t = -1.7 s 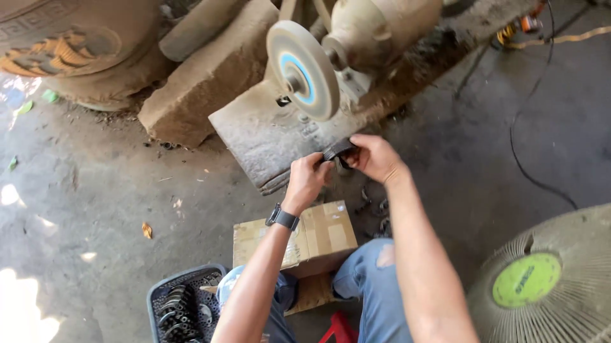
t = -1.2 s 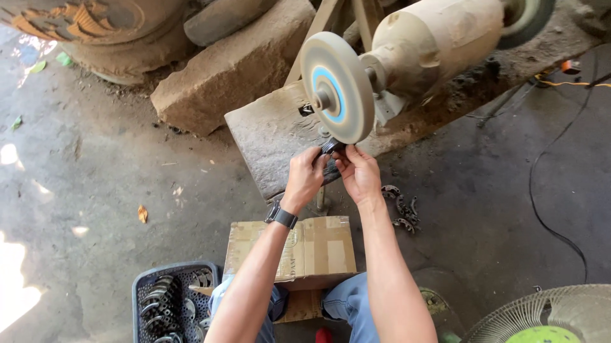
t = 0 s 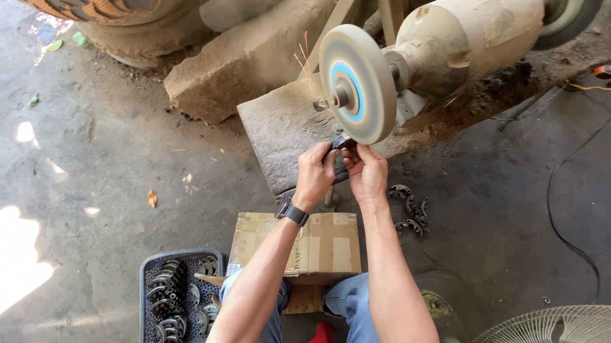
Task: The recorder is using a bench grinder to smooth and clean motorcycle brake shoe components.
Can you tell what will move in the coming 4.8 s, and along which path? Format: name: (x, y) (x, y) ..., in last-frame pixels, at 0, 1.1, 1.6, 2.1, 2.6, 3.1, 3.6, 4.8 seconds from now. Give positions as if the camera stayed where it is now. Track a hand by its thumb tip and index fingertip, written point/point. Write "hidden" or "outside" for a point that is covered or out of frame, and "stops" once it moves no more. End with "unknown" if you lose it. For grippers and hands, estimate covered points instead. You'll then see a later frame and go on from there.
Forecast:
curved metal brake shoe: (342, 143) (342, 146) (337, 147) (337, 143) (334, 143) (331, 144) (334, 143) (329, 142)
left hand: (335, 152)/(333, 147) (334, 159)/(328, 161) (331, 156)/(328, 154) (324, 157)/(321, 157) (323, 159)/(322, 155) (317, 159)/(316, 155) (322, 161)/(316, 165) (314, 158)/(312, 156)
right hand: (362, 141)/(355, 136) (359, 145)/(353, 140) (356, 143)/(351, 137) (351, 145)/(345, 140) (348, 144)/(341, 139) (343, 147)/(337, 142) (347, 146)/(341, 140) (341, 146)/(334, 142)

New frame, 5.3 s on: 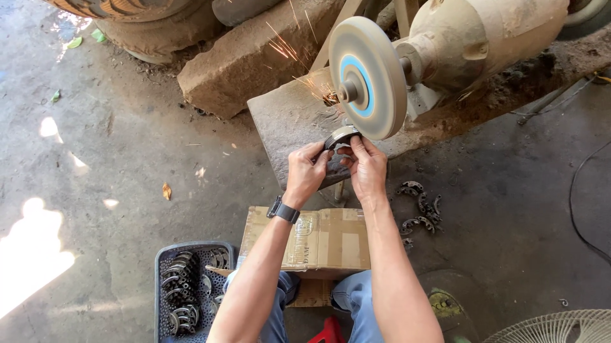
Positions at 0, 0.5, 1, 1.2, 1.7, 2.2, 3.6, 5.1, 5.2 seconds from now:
curved metal brake shoe: (341, 135) (339, 136) (341, 140) (357, 141) (361, 142) (361, 141) (362, 139) (360, 142) (353, 140)
left hand: (328, 152)/(329, 146) (326, 151)/(326, 145) (325, 151)/(325, 140) (345, 147)/(341, 147) (356, 143)/(352, 145) (355, 143)/(353, 138) (350, 148)/(352, 143) (351, 147)/(349, 145) (345, 148)/(344, 141)
right hand: (356, 138)/(349, 133) (356, 138)/(348, 133) (354, 144)/(348, 136) (374, 143)/(365, 140) (387, 140)/(376, 138) (387, 138)/(375, 136) (385, 141)/(373, 137) (383, 138)/(372, 134) (377, 140)/(367, 134)

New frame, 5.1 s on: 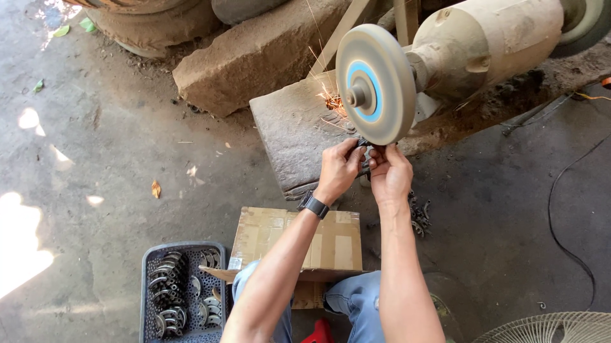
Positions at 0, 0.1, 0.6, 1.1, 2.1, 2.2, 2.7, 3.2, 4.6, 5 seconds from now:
curved metal brake shoe: (370, 144) (364, 142) (372, 142) (373, 143) (373, 142) (375, 142) (356, 143) (353, 141) (352, 144) (371, 143)
left hand: (362, 148)/(360, 146) (356, 148)/(356, 141) (357, 144)/(355, 150) (360, 148)/(355, 153) (351, 149)/(361, 135) (355, 149)/(364, 135) (339, 155)/(342, 144) (338, 157)/(337, 152) (337, 156)/(338, 148) (361, 151)/(358, 143)
right hand: (394, 141)/(383, 136) (387, 143)/(377, 136) (386, 147)/(376, 144) (388, 144)/(380, 141) (386, 148)/(380, 143) (389, 148)/(384, 143) (373, 145)/(369, 140) (365, 146)/(360, 141) (365, 149)/(361, 142) (390, 146)/(381, 143)

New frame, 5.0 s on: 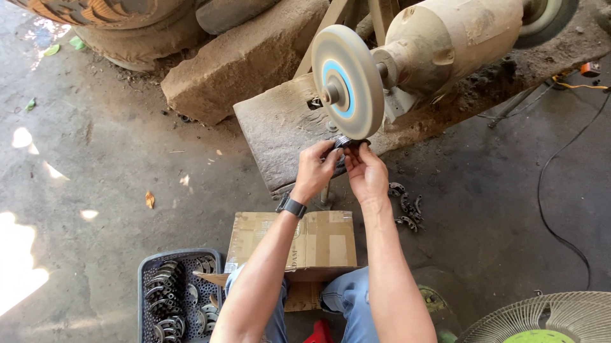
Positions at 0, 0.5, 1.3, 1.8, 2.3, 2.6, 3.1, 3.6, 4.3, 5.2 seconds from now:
curved metal brake shoe: (347, 142) (344, 138) (140, 277) (205, 302) hidden hidden hidden hidden hidden hidden
curved metal brake shoe: hidden hidden hidden hidden hidden hidden hidden (446, 232) hidden (459, 170)
left hand: (338, 150)/(335, 142) (333, 147)/(331, 140) (151, 298)/(149, 284) (213, 312)/(212, 312) (204, 306)/(205, 302) (188, 266)/(189, 257) (446, 273)/(453, 257) (409, 249)/(413, 240) (439, 249)/(445, 232) (400, 240)/(397, 222)
right hand: (366, 143)/(358, 141) (359, 140)/(353, 138) (156, 251)/(152, 248) (156, 301)/(156, 292) (149, 303)/(149, 291) (265, 236)/(260, 229) (475, 227)/(477, 225) (444, 231)/(451, 231) (443, 229)/(457, 226) (447, 175)/(457, 163)

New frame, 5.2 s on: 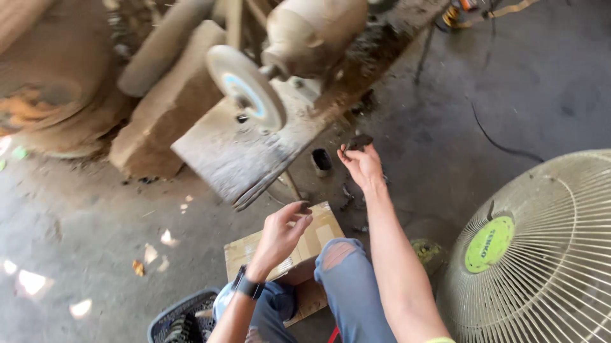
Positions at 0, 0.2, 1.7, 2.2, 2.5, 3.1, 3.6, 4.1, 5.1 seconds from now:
curved metal brake shoe: (358, 143) (318, 137) (265, 147) (265, 147) (263, 149) (262, 152) (265, 150) (263, 148) (256, 154)
left hand: (309, 217)/(306, 203) (294, 196)/(287, 186) (259, 152)/(256, 147) (259, 152)/(256, 147) (257, 154)/(255, 149) (258, 158)/(254, 153) (261, 156)/(257, 151) (259, 159)/(255, 154) (253, 164)/(250, 161)
right hand: (350, 150)/(354, 137) (319, 140)/(317, 133) (280, 143)/(274, 141) (280, 143)/(274, 140) (278, 144)/(273, 142) (275, 144)/(270, 142) (278, 143)/(274, 141) (275, 142)/(271, 141) (267, 148)/(262, 145)

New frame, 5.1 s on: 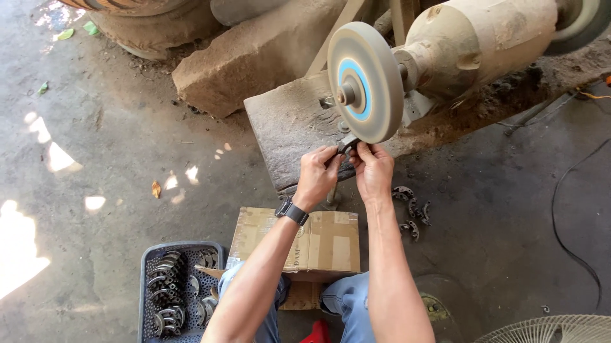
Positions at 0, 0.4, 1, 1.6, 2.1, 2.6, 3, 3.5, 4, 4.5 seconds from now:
curved metal brake shoe: (347, 144) (351, 145) (353, 147) (347, 142) (343, 140) (350, 142) (352, 141) (365, 146) stops
left hand: (341, 156)/(339, 151) (345, 153)/(343, 148) (346, 162)/(337, 164) (335, 160)/(333, 160) (329, 156)/(327, 154) (337, 158)/(335, 155) (342, 154)/(339, 150) (359, 153)/(356, 148) (361, 150)/(356, 149) (355, 154)/(352, 150)
right hand: (362, 141)/(357, 136) (367, 142)/(363, 135) (364, 146)/(362, 140) (356, 143)/(352, 139) (352, 143)/(348, 139) (359, 145)/(355, 140) (365, 143)/(360, 137) (387, 146)/(382, 140) (389, 143)/(382, 138) (383, 145)/(377, 141)

